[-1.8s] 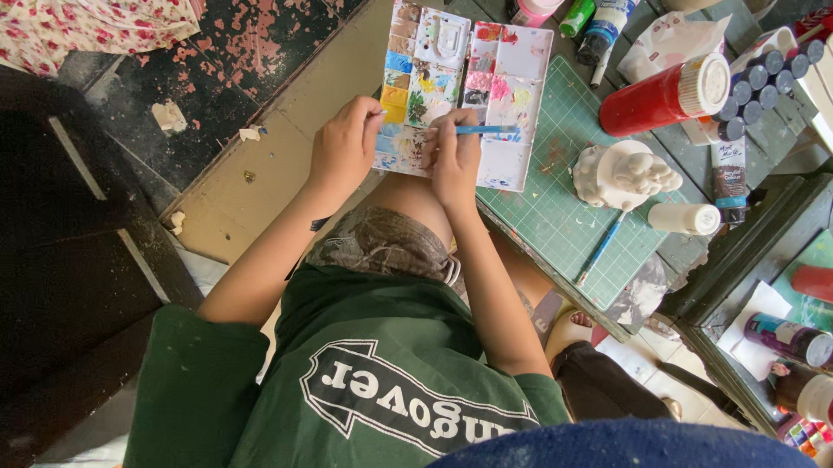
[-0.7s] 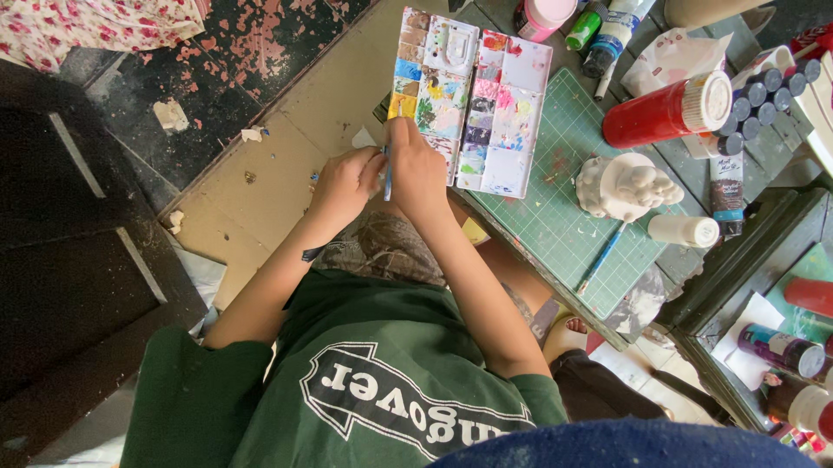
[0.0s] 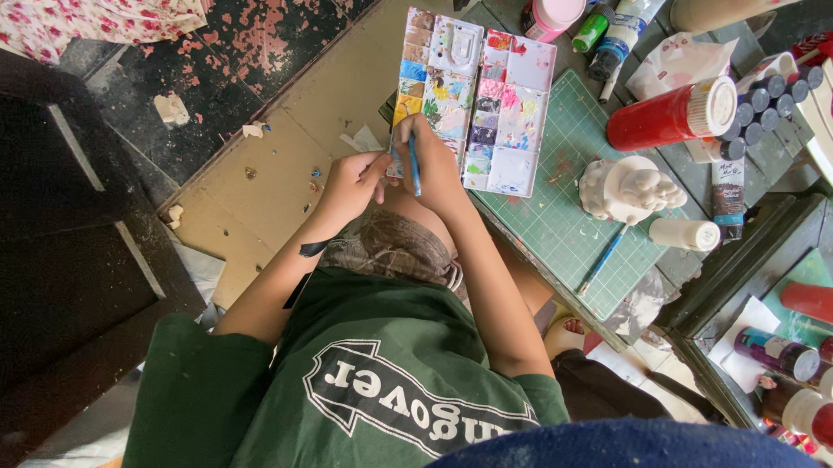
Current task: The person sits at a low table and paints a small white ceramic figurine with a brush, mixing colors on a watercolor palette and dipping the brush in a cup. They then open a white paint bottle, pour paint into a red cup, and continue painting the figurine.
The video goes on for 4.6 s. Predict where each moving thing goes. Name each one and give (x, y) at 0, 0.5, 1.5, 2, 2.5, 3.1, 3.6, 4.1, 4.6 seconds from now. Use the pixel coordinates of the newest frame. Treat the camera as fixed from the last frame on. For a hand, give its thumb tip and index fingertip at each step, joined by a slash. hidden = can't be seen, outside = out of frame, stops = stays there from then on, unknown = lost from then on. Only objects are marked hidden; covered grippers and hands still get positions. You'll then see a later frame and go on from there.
blue-handled paintbrush: (414, 161) (426, 192) (454, 151) (425, 146) (443, 128) (455, 124) (460, 123) (468, 126) (461, 127)
left hand: (391, 155)/(397, 167) (363, 151)/(361, 159) (388, 147)/(381, 134) (397, 160)/(393, 134) (399, 161)/(395, 134) (398, 159)/(396, 133) (401, 154)/(403, 142) (403, 139)/(400, 136) (380, 137)/(376, 132)
right hand: (401, 145)/(407, 136) (396, 173)/(420, 168) (431, 141)/(435, 141) (412, 139)/(419, 137) (422, 126)/(427, 129) (432, 123)/(432, 133) (439, 117)/(434, 128) stops

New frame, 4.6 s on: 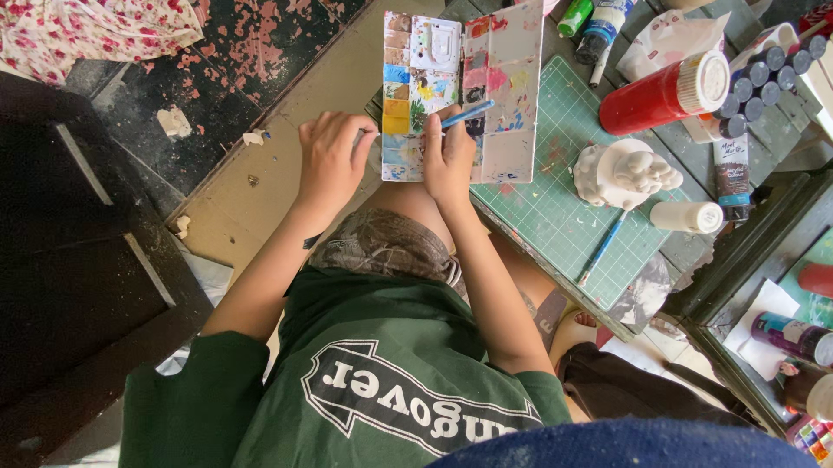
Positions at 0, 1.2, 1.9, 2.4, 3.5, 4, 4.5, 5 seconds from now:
blue-handled paintbrush: (453, 121) (426, 126) (442, 121) (462, 117) (423, 125) (429, 119) (424, 119) (421, 119)
left hand: (373, 136)/(368, 131) (393, 158)/(391, 125) (392, 138)/(387, 130) (381, 133)/(379, 130) (373, 146)/(368, 143) (370, 144)/(364, 144) (368, 143)/(362, 141) (355, 148)/(354, 149)
right hand: (432, 111)/(431, 123) (405, 126)/(408, 128) (419, 116)/(414, 124) (440, 109)/(432, 117) (409, 124)/(408, 126) (413, 120)/(408, 121) (411, 118)/(406, 122) (408, 114)/(401, 122)

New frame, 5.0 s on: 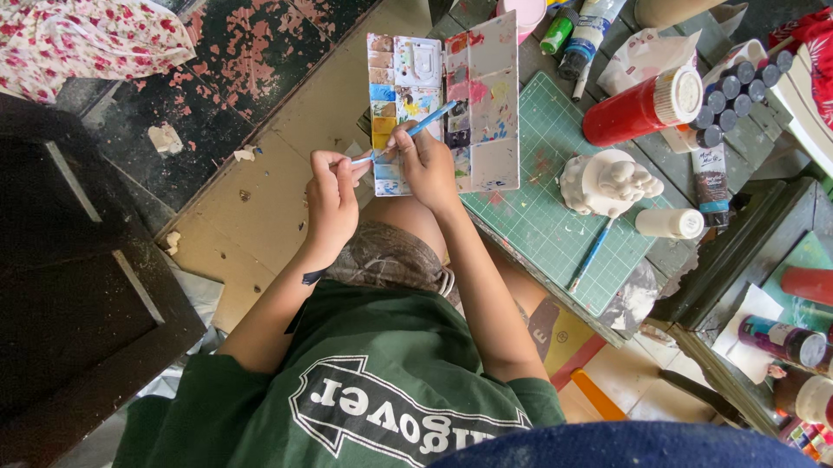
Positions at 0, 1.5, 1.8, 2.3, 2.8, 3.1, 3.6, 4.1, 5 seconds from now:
blue-handled paintbrush: (411, 133) (403, 140) (415, 132) (413, 140) (414, 123) (415, 119) (426, 123) (406, 177) (409, 173)
left hand: (347, 161)/(346, 162) (367, 158)/(371, 159) (371, 149)/(376, 148) (378, 135)/(381, 135) (382, 132)/(388, 133) (386, 129)/(393, 129) (369, 137)/(382, 134) (378, 181)/(367, 138) (388, 188)/(379, 145)
right hand: (398, 128)/(392, 136) (390, 144)/(388, 150) (396, 138)/(390, 149) (394, 143)/(396, 141) (392, 124)/(396, 124) (394, 119)/(394, 123) (405, 120)/(403, 123) (379, 168)/(389, 151) (403, 168)/(403, 160)

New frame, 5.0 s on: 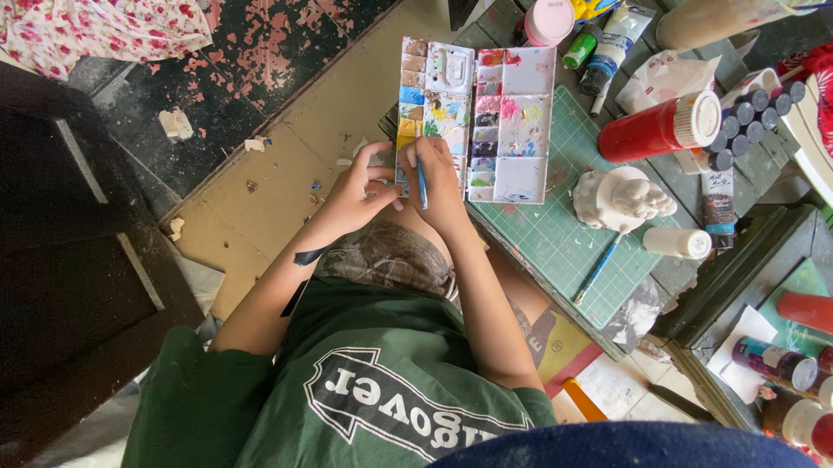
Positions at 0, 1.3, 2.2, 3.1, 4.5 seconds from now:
blue-handled paintbrush: (420, 177) (461, 169) (444, 161) (449, 157) (454, 173)
left hand: (398, 190)/(392, 146) (375, 170)/(374, 158) (403, 188)/(394, 138) (416, 194)/(405, 142) (424, 195)/(416, 147)
right hand: (414, 171)/(416, 163) (433, 148)/(446, 149) (423, 156)/(439, 159) (432, 149)/(440, 154) (434, 166)/(441, 167)

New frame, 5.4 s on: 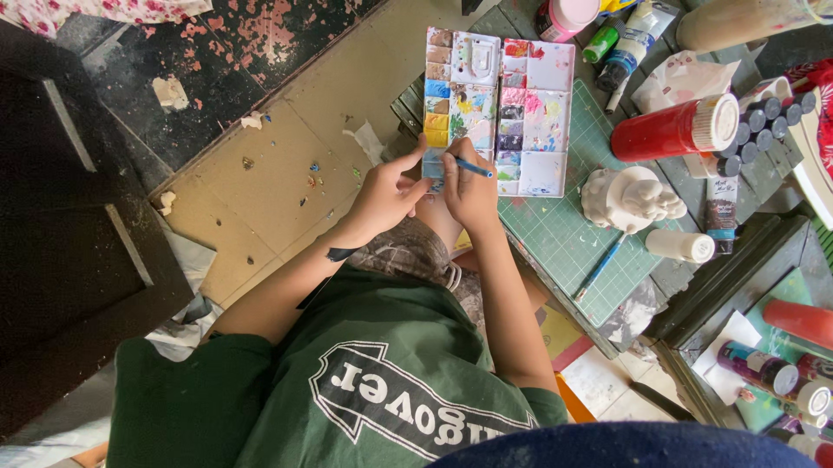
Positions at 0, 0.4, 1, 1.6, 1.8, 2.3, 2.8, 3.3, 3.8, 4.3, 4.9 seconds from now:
white folding paint palette: (497, 114) (496, 116) (485, 115) (477, 116) (480, 115) (484, 119) stops
blue-handled paintbrush: (467, 165) (492, 147) (491, 147) (487, 142) (485, 142) (470, 146) (458, 146) (459, 165) (437, 188) (444, 180) (464, 167)
left hand: (429, 186)/(426, 137) (416, 169)/(419, 142) (417, 158)/(413, 155) (414, 162)/(417, 151) (412, 162)/(413, 152) (412, 147)/(409, 136) (407, 139)/(404, 133) (403, 129)/(401, 126) (367, 140)/(373, 135) (400, 159)/(402, 151) (415, 156)/(410, 160)
right hand: (446, 154)/(451, 158) (470, 136)/(459, 148) (470, 131)/(459, 144) (467, 124)/(456, 135) (468, 123)/(457, 135) (447, 135)/(446, 142) (431, 141)/(432, 145) (443, 144)/(437, 141) (431, 168)/(418, 158) (437, 169)/(437, 158) (429, 151)/(450, 148)

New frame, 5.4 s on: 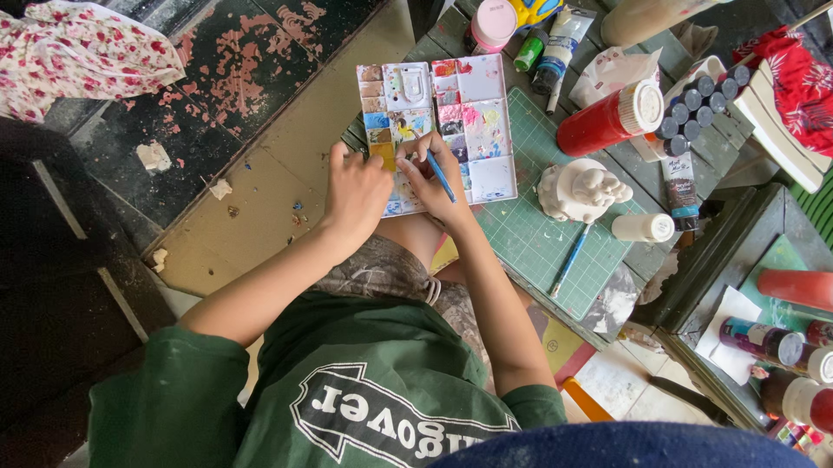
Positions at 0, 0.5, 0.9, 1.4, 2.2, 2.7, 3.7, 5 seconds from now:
white folding paint palette: (436, 134) (451, 132) (453, 131) (452, 133) (452, 132) (451, 135) (452, 132) (444, 143)
blue-handled paintbrush: (439, 173) (437, 167) (438, 164) (436, 163) (435, 165) (379, 203) (479, 255) (482, 261)
left hand: (373, 178)/(374, 181) (382, 163)/(379, 156) (385, 145)/(384, 150) (383, 162)/(382, 159) (361, 150)/(355, 147) (306, 184)/(295, 181) (432, 225)/(444, 195) (440, 216)/(439, 202)
right hand: (397, 158)/(421, 153) (392, 156)/(417, 148) (390, 149)/(416, 141) (392, 149)/(418, 141) (393, 148)/(418, 142) (354, 194)/(372, 189) (471, 227)/(484, 236) (472, 231)/(485, 243)

